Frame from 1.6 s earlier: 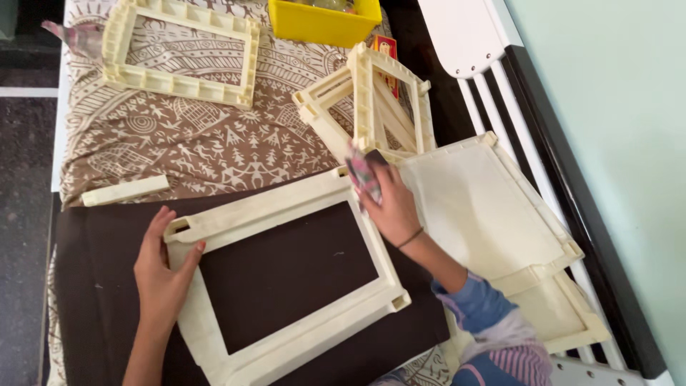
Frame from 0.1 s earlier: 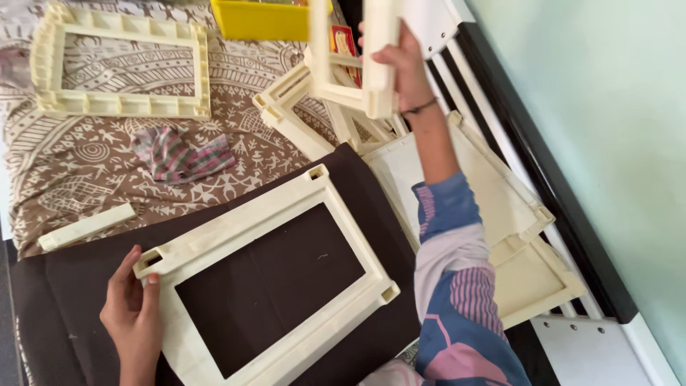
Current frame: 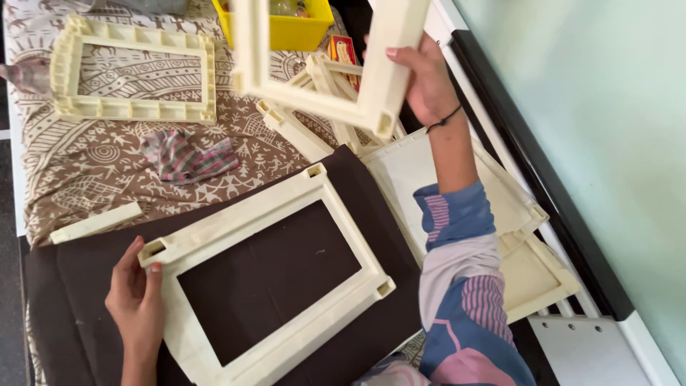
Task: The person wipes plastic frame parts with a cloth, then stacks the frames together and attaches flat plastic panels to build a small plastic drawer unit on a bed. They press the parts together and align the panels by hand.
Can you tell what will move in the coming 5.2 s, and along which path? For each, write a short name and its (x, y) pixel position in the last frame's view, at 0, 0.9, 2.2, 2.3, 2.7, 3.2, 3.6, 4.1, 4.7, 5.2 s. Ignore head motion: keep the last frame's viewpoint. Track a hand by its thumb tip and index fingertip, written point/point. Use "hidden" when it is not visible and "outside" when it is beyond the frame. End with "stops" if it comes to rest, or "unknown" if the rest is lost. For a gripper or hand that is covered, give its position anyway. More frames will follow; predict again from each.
cream plastic frame: (268, 279) (284, 314) (284, 314) (284, 314) hidden hidden hidden hidden hidden hidden
cream plastic frame: (319, 38) (291, 270) (290, 284) (290, 286) (287, 280) (278, 276) (279, 276) (285, 273) (274, 285) (280, 296)
left hand: (156, 263)/(138, 244) outside/(187, 354) outside outside outside/(223, 385) outside outside outside (225, 373)/(174, 353) (225, 322)/(180, 303)
right hand: (388, 61)/(386, 30) (291, 190)/(271, 146) (400, 279)/(402, 263) (401, 275)/(401, 266) (401, 271)/(396, 263) (395, 282)/(386, 269) (397, 285)/(398, 275) (406, 290)/(405, 290) (385, 248)/(382, 232) (364, 250)/(379, 217)

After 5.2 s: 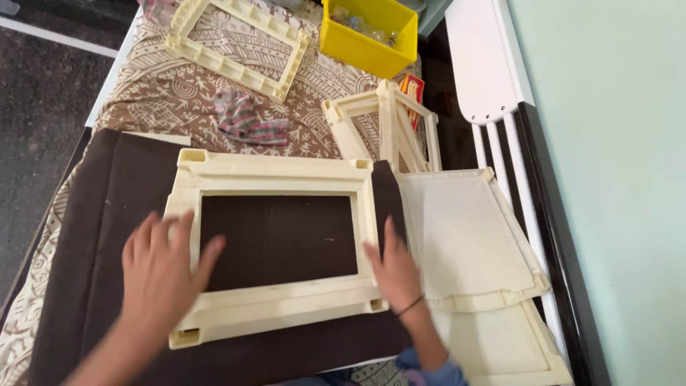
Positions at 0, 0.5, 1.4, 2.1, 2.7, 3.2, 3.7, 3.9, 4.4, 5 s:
cream plastic frame: (408, 131) (408, 131) (414, 117) (401, 45) (291, 157) (259, 151) (304, 256) (287, 251) (291, 262) (289, 247)
left hand: (223, 244)/(194, 211) (226, 140)/(204, 163) (219, 152)/(207, 169) (194, 118)/(201, 133) (125, 169)/(183, 144) (245, 262)/(234, 228) (135, 312)/(140, 301) (169, 273)/(164, 252) (214, 313)/(164, 278) (186, 275)/(157, 241)
right hand: (366, 239)/(389, 218) (336, 147)/(352, 168) (374, 129)/(405, 118) (392, 120)/(409, 76) (421, 107)/(377, 100) (341, 114)/(377, 59) (311, 197)/(283, 154) (296, 198)/(277, 148) (290, 203)/(269, 155) (287, 181)/(280, 140)

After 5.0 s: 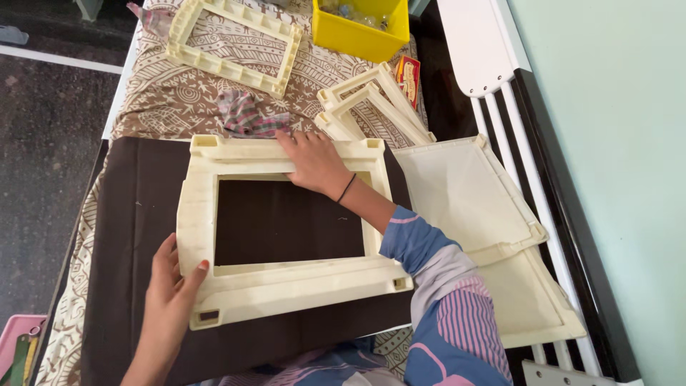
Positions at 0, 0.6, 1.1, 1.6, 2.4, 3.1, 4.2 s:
cream plastic frame: (298, 225) (295, 223) (287, 220) (287, 217) (300, 225) (291, 231) (288, 243)
left hand: (205, 263)/(175, 236) (210, 275)/(175, 252) (245, 264)/(216, 227) (258, 264)/(238, 234) (239, 266)/(202, 229) (234, 264)/(199, 229) (188, 331)/(172, 328)
right hand: (290, 171)/(279, 131) (283, 177)/(278, 131) (354, 245)/(363, 200) (376, 232)/(381, 211) (397, 246)/(398, 238) (390, 252)/(397, 239) (398, 287)/(395, 276)

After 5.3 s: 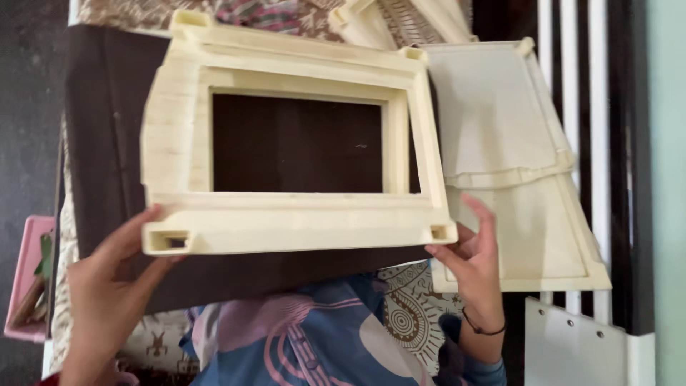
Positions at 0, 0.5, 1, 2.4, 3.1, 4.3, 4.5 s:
cream plastic frame: (300, 134) (288, 132) (286, 133) (297, 126) (303, 137) (284, 121) (284, 121)
left hand: (175, 254)/(152, 206) (172, 254)/(167, 213) (172, 259)/(167, 219) (200, 161)/(173, 147) outside/(233, 18) (265, 36)/outside (264, 33)/(227, 8)
right hand: (431, 242)/(457, 199) (394, 238)/(414, 199) (403, 226)/(415, 197) (413, 151)/(438, 101) (369, 24)/(369, 36) outside outside

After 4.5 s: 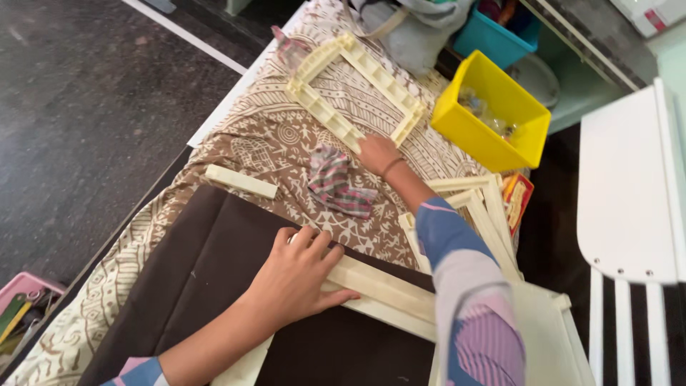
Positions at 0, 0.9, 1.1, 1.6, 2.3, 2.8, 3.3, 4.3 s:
cream plastic frame: (355, 94) (348, 97) (365, 63) (502, 275) outside outside outside (337, 377)
left hand: (356, 296)/(330, 255) (353, 296)/(334, 251) (352, 295)/(334, 251) (282, 235)/(252, 190) outside outside outside (340, 219)/(323, 218)
right hand: (364, 154)/(365, 149) (357, 141)/(360, 137) (392, 98)/(403, 86) (630, 295)/outside (464, 361)/(503, 308) (427, 340)/(435, 284) (399, 354)/(420, 294) (450, 267)/(436, 279)

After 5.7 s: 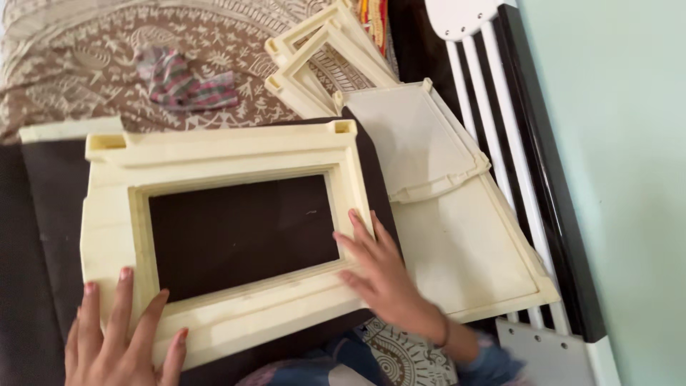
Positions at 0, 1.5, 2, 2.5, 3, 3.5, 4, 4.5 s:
cream plastic frame: (332, 73) outside (254, 163) (249, 211) (252, 235) (239, 211) (244, 239) (234, 241)
left hand: (181, 332)/(158, 300) (96, 134)/outside outside/(19, 172) (73, 224)/(86, 207) (198, 323)/(152, 271) (181, 278)/(138, 223) (187, 113)/(165, 111) (164, 98)/(138, 110)
right hand: (343, 260)/(342, 222) outside (323, 161)/(349, 64) (292, 215)/(304, 147) (345, 268)/(351, 224) (355, 209)/(364, 179) (279, 102)/(285, 95) (292, 74)/(312, 99)

